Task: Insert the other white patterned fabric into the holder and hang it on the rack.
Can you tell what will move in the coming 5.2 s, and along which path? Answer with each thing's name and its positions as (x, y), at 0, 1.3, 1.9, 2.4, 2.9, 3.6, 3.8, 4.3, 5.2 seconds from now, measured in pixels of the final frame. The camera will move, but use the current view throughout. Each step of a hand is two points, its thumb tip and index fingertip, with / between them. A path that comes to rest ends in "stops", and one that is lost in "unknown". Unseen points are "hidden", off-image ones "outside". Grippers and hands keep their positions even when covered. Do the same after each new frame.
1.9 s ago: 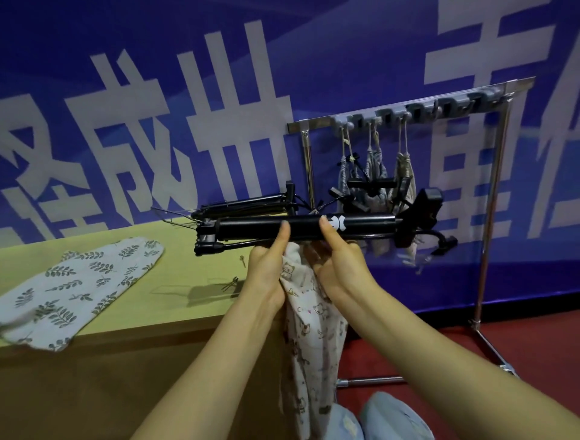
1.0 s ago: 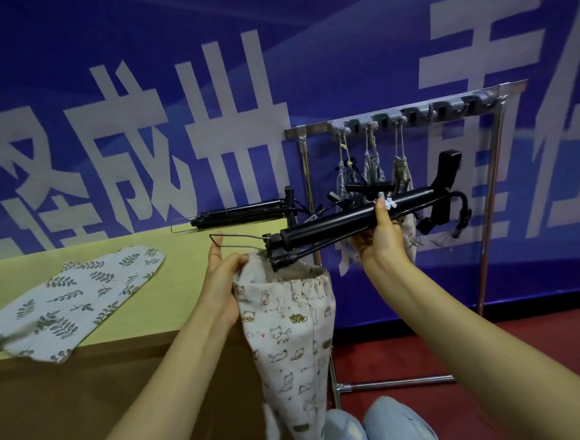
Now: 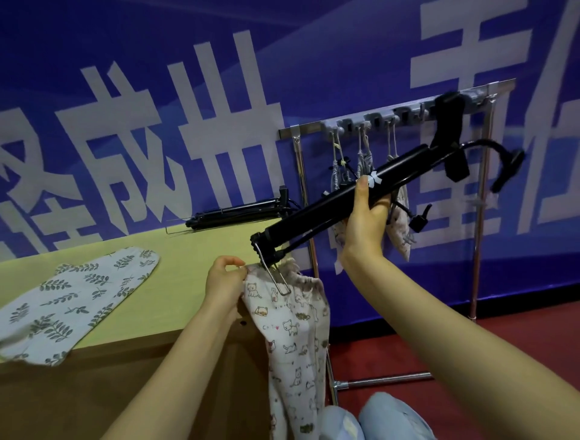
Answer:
black hand pump with white sticker: (355, 197) (357, 222) (333, 256) (332, 267) (326, 273) (333, 277) (336, 260) (351, 277) (411, 251)
white animal-print drawstring bag: (295, 345) (348, 331) (353, 331) (354, 320) (354, 322) (362, 319) (348, 311) (405, 333) (445, 283)
left hand: (244, 271)/(246, 263) (320, 224)/(334, 217) (347, 228)/(348, 220) (319, 214)/(325, 210) (322, 218)/(320, 214) (338, 235)/(328, 236) (357, 259)/(334, 224) (323, 245)/(337, 240) (419, 179)/(413, 171)
right hand: (360, 178)/(365, 180) (340, 228)/(355, 212) (333, 269)/(343, 250) (361, 256)/(364, 242) (345, 234)/(342, 230) (364, 202)/(350, 203) (374, 192)/(362, 192) (371, 190)/(360, 192) (450, 166)/(435, 173)

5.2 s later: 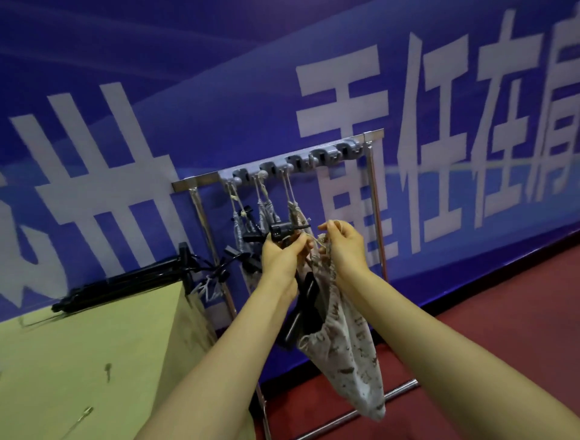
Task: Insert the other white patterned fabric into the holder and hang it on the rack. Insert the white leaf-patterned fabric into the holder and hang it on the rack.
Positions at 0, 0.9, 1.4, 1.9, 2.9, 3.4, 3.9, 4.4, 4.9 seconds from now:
black hand pump with white sticker: (308, 313) (315, 220) (313, 208) (309, 221) (308, 229) stops
white animal-print drawstring bag: (344, 340) (345, 244) (332, 230) (325, 248) stops
left hand: (305, 238)/(298, 229) (312, 163)/(306, 163) (301, 152)/(296, 147) (307, 172)/(301, 165) (72, 334)/(81, 334) outside outside outside outside
right hand: (330, 222)/(318, 230) (327, 164)/(328, 166) (318, 155)/(318, 156) (314, 175)/(315, 177) (91, 309)/(101, 306) outside outside outside/(13, 383) outside

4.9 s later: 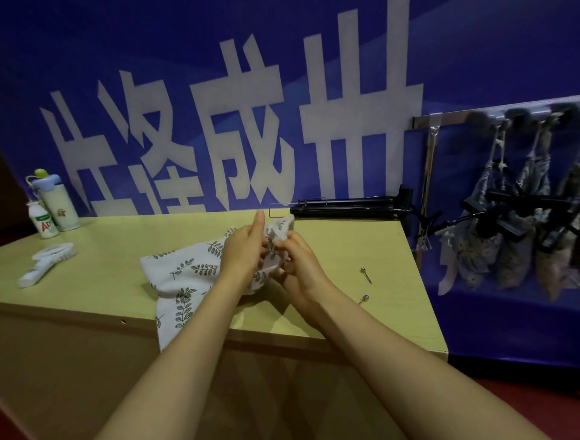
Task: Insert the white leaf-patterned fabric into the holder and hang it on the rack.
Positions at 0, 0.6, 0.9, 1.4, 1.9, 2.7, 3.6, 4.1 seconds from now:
white leaf-patterned drawstring bag: (204, 270) (280, 318) (350, 320) (402, 403) (413, 406) (370, 391) (377, 398) (376, 399)
left hand: (262, 210)/(271, 244) (284, 158)/(289, 206) (375, 179)/(365, 197) (494, 237)/(461, 265) (355, 306)/(349, 331) (342, 302)/(335, 324) (365, 272)/(367, 298) (369, 267)/(364, 289)
right hand: (273, 239)/(264, 233) (291, 198)/(284, 208) (351, 199)/(343, 194) (398, 268)/(372, 267) (411, 304)/(430, 317) (369, 282)/(360, 285) (362, 314)/(360, 306) (370, 321)/(362, 317)

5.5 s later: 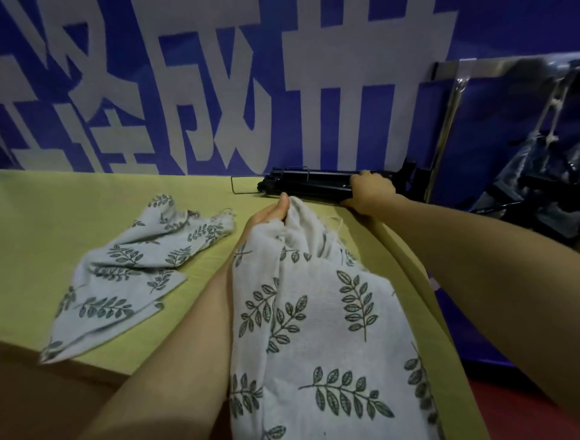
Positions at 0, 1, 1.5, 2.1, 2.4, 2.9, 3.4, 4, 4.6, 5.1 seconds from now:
white leaf-patterned drawstring bag: (326, 336) outside outside outside outside outside outside hidden hidden hidden
black hand pump: (333, 189) (390, 208) (528, 233) (545, 232) (517, 213) outside hidden hidden hidden hidden
left hand: (279, 200)/(291, 219) (313, 152)/(303, 212) (360, 147)/(364, 235) (175, 150)/(249, 180) (331, 163)/(319, 261) (264, 218)/(279, 222) (405, 178)/(432, 177) unknown
right hand: (341, 200)/(356, 187) (397, 228)/(391, 173) (515, 189)/(440, 187) (506, 188)/(473, 200) (481, 170)/(443, 195) outside/(560, 186) (472, 145)/(465, 162) unknown

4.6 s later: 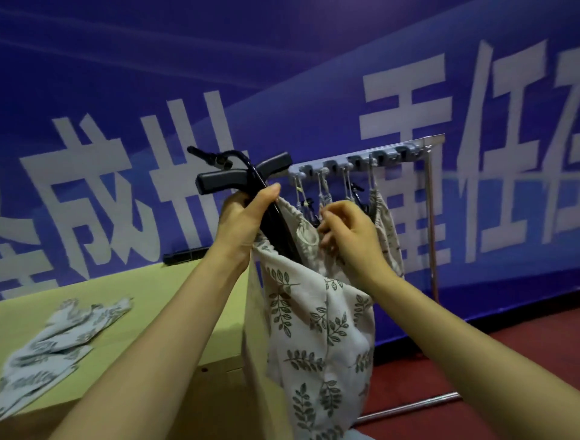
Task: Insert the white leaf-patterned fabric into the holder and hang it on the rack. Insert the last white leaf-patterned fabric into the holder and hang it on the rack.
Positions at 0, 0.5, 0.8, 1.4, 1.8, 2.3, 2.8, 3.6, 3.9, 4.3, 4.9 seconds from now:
white leaf-patterned drawstring bag: (319, 331) (344, 316) (364, 302) (403, 271) (418, 252) (410, 232) (409, 226) (402, 239) stops
black hand pump: (279, 236) (321, 216) (351, 225) (392, 217) (408, 203) (397, 192) (396, 189) (391, 204) (388, 211) hidden hidden
left hand: (279, 182)/(276, 195) (307, 189)/(306, 200) (344, 200)/(335, 201) (372, 215)/(383, 211) (398, 201)/(403, 197) (395, 197)/(398, 195) (391, 168)/(400, 185) (359, 205)/(371, 219) (270, 225)/(284, 236) (128, 293)/(139, 301) (111, 322)/(106, 325)
right hand: (327, 210)/(316, 218) (323, 229)/(320, 222) (360, 185)/(358, 196) (398, 179)/(388, 179) (405, 166)/(399, 163) (396, 155)/(392, 153) (401, 153)/(398, 149) (368, 177)/(365, 181) (283, 201)/(280, 206) (177, 285)/(188, 279) (194, 302)/(199, 293)

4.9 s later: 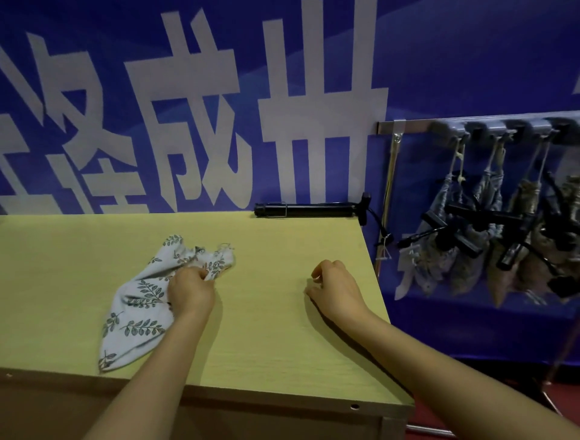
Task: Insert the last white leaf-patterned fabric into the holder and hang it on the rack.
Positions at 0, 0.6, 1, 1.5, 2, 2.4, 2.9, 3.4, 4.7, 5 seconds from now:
white leaf-patterned drawstring bag: (152, 304) (207, 286) (209, 283) (227, 274) (227, 271) (253, 274) (243, 273) (253, 271) (256, 246) (258, 246)
black hand pump: (310, 210) (310, 210) (310, 210) (310, 210) (310, 210) (310, 210) (310, 210) (310, 210) (310, 214) (313, 222)
left hand: (210, 276)/(205, 277) (260, 260)/(259, 272) (290, 261)/(285, 263) (297, 246)/(286, 241) (271, 226)/(267, 226) (256, 256)/(257, 232) (237, 230)/(237, 238) (249, 220)/(241, 233) (256, 219)/(261, 220) (252, 213)/(261, 225)
right hand: (309, 281)/(313, 269) (333, 282)/(323, 283) (323, 275)/(325, 276) (326, 269)/(320, 273) (285, 250)/(279, 255) (296, 253)/(292, 255) (279, 261)/(271, 264) (295, 248)/(284, 240) (299, 216)/(310, 205) (303, 225)/(311, 212)

